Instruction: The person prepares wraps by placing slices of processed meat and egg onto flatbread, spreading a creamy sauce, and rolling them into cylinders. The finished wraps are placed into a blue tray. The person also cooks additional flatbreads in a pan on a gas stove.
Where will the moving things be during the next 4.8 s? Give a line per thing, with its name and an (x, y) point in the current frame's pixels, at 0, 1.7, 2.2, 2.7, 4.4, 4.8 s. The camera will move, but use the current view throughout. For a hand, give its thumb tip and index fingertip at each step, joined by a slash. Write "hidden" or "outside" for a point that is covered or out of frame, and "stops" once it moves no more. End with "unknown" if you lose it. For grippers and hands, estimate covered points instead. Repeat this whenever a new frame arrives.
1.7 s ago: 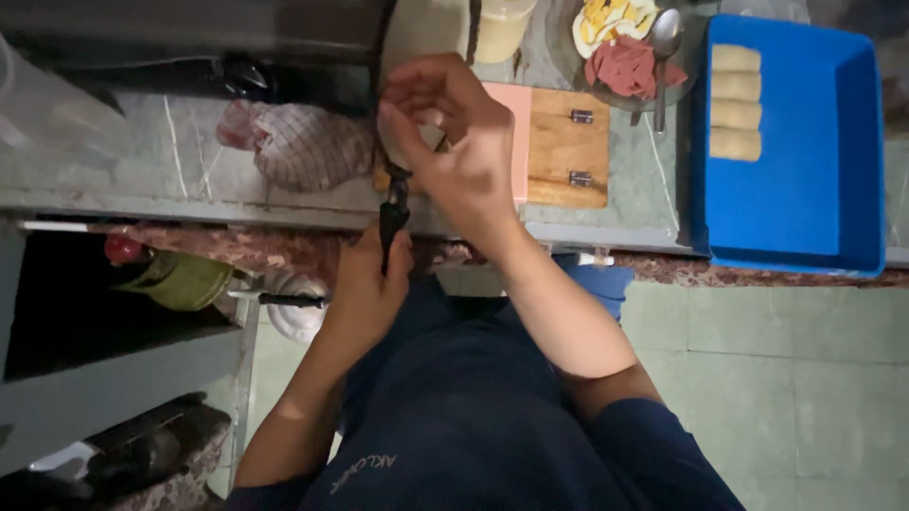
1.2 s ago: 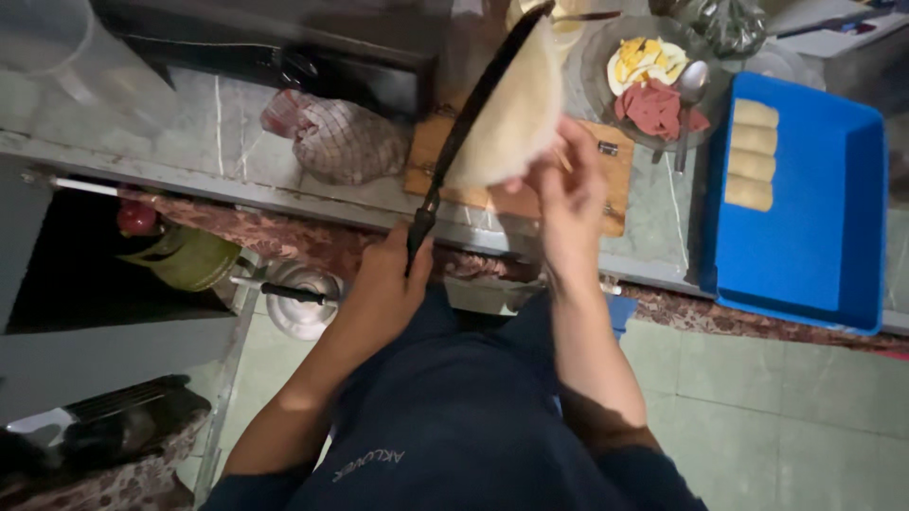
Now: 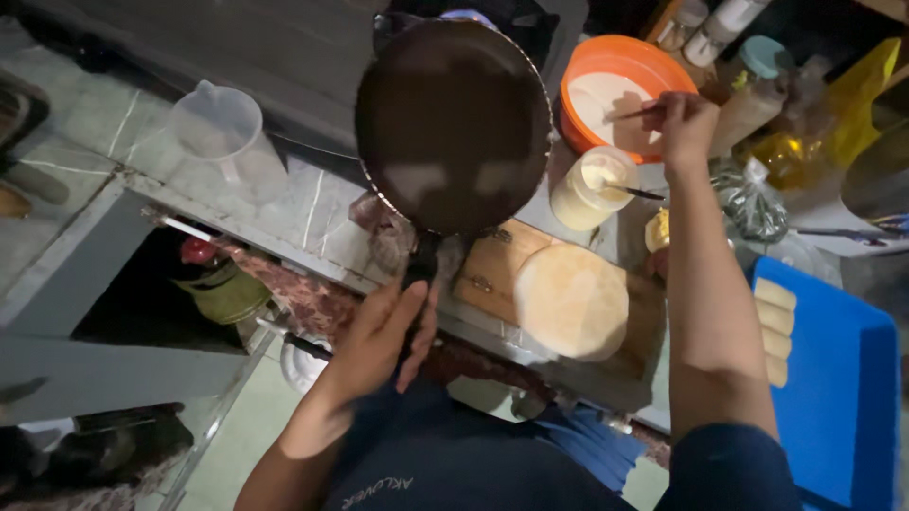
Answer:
black frying pan: (452, 131) (599, 121) (606, 122) (648, 137) (663, 188) (641, 182)
metal ladle: (632, 114) hidden hidden hidden (660, 134) (689, 137)
left hand: (423, 288)/(434, 307) (555, 232)/(561, 246) (567, 229)/(565, 250) (616, 228)/(605, 248) (558, 291)/(584, 316) (552, 301)/(580, 319)

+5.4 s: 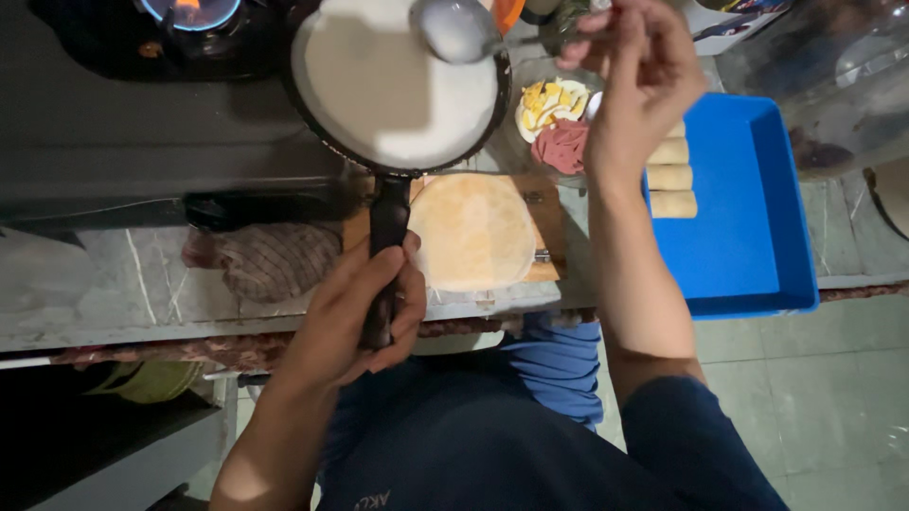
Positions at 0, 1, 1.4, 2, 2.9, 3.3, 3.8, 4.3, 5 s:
black frying pan: (398, 78) (357, 78) (341, 64) (305, 20) (260, 90) (260, 103) stops
round thin flatbread: (472, 231) (472, 231) (472, 231) (472, 231) (472, 231) (453, 220) (458, 227) (480, 179) (443, 224)
metal ladle: (457, 28) (426, 3) (425, 16) outside hidden hidden hidden hidden hidden
left hand: (389, 247)/(422, 256) (356, 244)/(389, 249) (346, 235)/(377, 248) (315, 178)/(343, 191) (246, 102)/(299, 98) (419, 193)/(413, 175) (434, 196)/(434, 189) (439, 169)/(446, 156) (388, 211)/(390, 185)
right hand: (633, 16)/(614, 6) outside (610, 20)/outside outside (526, 36)/(539, 48) (492, 187)/(498, 177) (491, 192)/(495, 175) (549, 164)/(552, 153) (567, 179)/(569, 171)

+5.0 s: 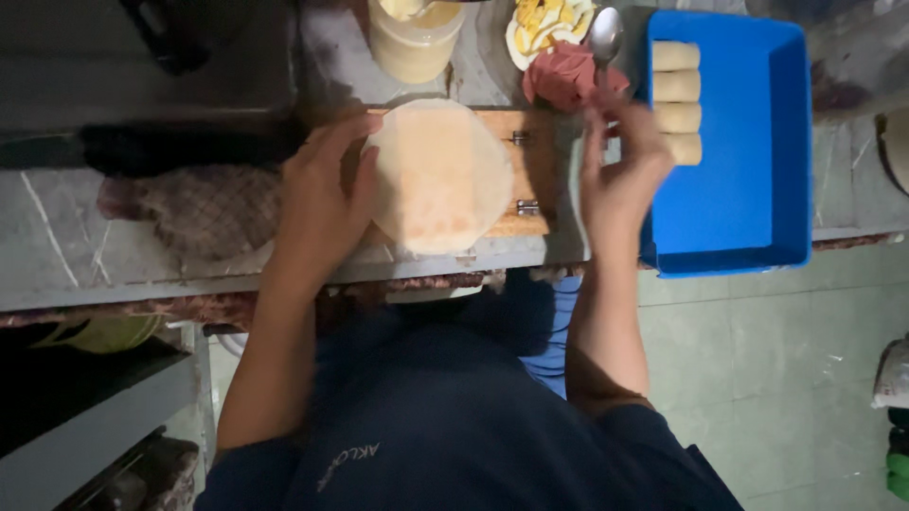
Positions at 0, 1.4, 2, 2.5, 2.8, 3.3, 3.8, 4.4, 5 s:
silver tablespoon: (605, 57) (678, 76) (667, 67) (648, 76) (641, 87) (478, 158) (551, 123) (601, 58) (640, 8)
pink processed meat slice: hidden hidden hidden hidden (581, 79) (415, 155) (433, 186) stops
left hand: (369, 153)/(370, 120) (364, 151)/(362, 120) (365, 149)/(366, 127) (371, 149)/(367, 128) (370, 149)/(370, 126) (417, 171)/(400, 150) (439, 202)/(425, 187) (434, 190)/(429, 163) (439, 178)/(435, 161)
right hand: (591, 117)/(594, 106) (737, 91)/(738, 93) (715, 73)/(718, 67) (697, 73)/(699, 71) (699, 86)/(693, 87) (530, 158)/(530, 151) (624, 142)/(625, 137) (709, 5)/(702, 17) (736, 6)/outside

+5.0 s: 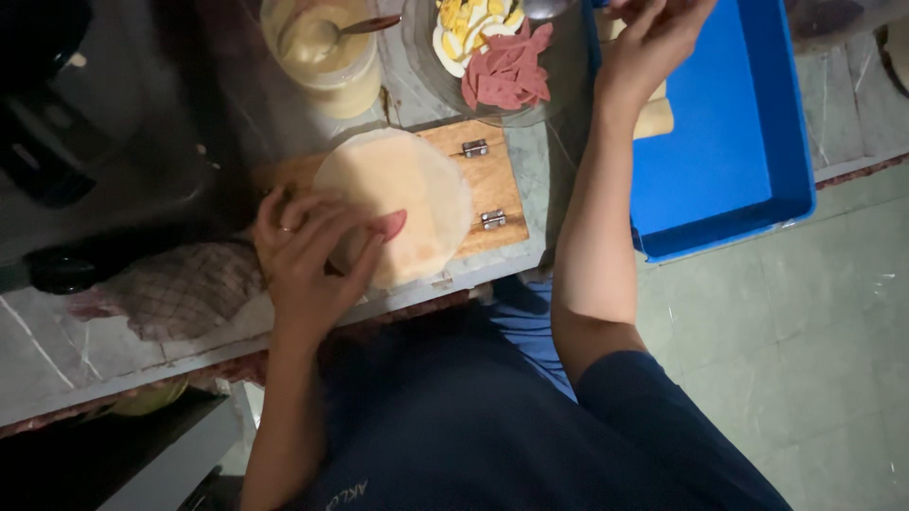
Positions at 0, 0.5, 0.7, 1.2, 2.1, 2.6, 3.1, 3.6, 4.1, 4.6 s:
silver tablespoon: (557, 6) outside outside (536, 30) (477, 119) (542, 54) stops
plastic jar of creamy sauce: (324, 54) (324, 54) (324, 54) (324, 54) (324, 54) (324, 54) (332, 29) (351, 49) (359, 55) (358, 56)
small sauce spoon: (348, 30) (348, 30) (348, 30) (348, 30) (348, 30) (348, 30) (348, 30) (371, 35) (385, 82) (399, 94)
boiled egg slice: hidden hidden (515, 22) (481, 85) (399, 242) (387, 231) stops
left hand: (376, 232)/(366, 217) (367, 233)/(362, 220) (365, 236)/(360, 222) (348, 243)/(342, 227) (397, 236)/(383, 236) (326, 208)/(317, 186) (382, 85)/outside (385, 88)/(286, 2) (387, 101)/(290, 7) (390, 102)/(290, 8)
right hand: outside outside outside outside (544, 93)/(553, 69) (566, 79)/(569, 72) outside (392, 45)/(374, 22) (441, 89)/(425, 82) (474, 95)/(450, 93)

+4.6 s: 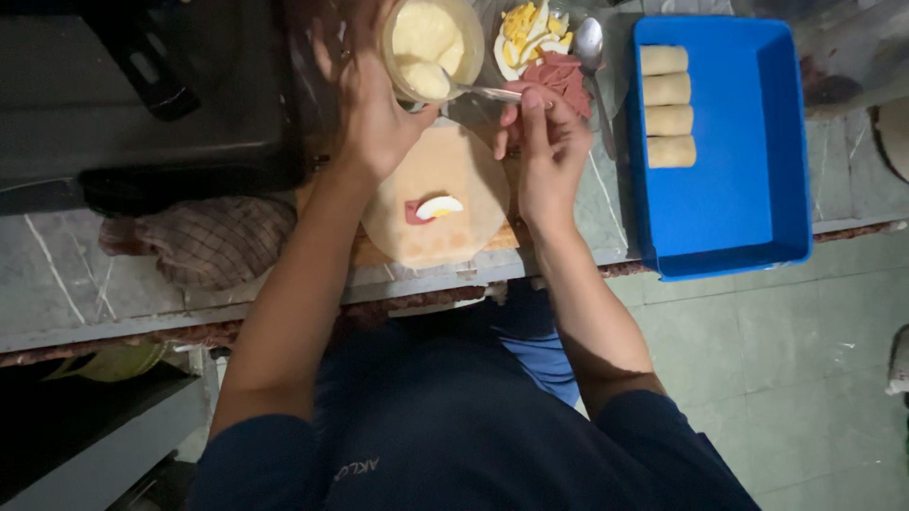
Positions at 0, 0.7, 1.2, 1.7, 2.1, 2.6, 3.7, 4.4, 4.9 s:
plastic jar of creamy sauce: (432, 48) (397, 77) stops
small sauce spoon: (462, 88) (467, 208) (469, 207) (469, 224) (442, 235) (472, 218) (440, 237) (519, 56) hidden
left hand: (447, 97)/outside (382, 124)/(351, 70) (406, 161)/(420, 135) (422, 178)/(440, 170) (422, 174)/(440, 181) (425, 174)/(443, 192) (423, 178)/(434, 184) (391, 270)/(398, 257) (401, 264)/(399, 252)
right hand: (531, 97)/(508, 93) (532, 211)/(523, 213) (533, 222)/(518, 227) (546, 244)/(536, 246) (495, 251)/(487, 251) (536, 248)/(528, 249) (498, 255)/(489, 256) (582, 94)/(576, 79) (461, 229)/(482, 198)

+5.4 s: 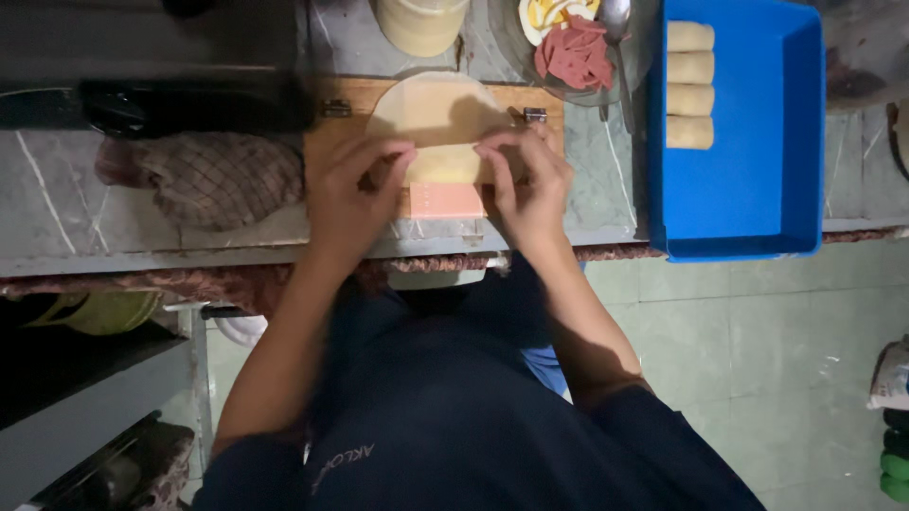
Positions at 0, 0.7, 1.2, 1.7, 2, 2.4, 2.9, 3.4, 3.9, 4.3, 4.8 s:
round thin flatbread: (442, 131) (434, 124) (434, 135) (424, 145) (436, 145) (438, 135) (441, 130) (445, 134) (455, 129) (453, 131) (469, 147)
left hand: (410, 161)/(407, 149) (451, 187)/(462, 152) (404, 222)/(370, 167) (414, 242)/(383, 190) (429, 241)/(397, 176) (462, 248)/(426, 182) (475, 248)/(439, 178) (468, 246)/(445, 185) (465, 248)/(466, 195) (495, 137)/(532, 143) (506, 140)/(517, 137)
right hand: (492, 156)/(491, 149) (490, 171)/(481, 132) (477, 161)/(469, 127) (392, 138)/(372, 129) (420, 124)/(409, 116) (455, 119)/(429, 115) (458, 115)/(442, 111) (445, 123)/(433, 112) (467, 83)/(451, 67) (567, 132)/(567, 119) (557, 143)/(555, 130)

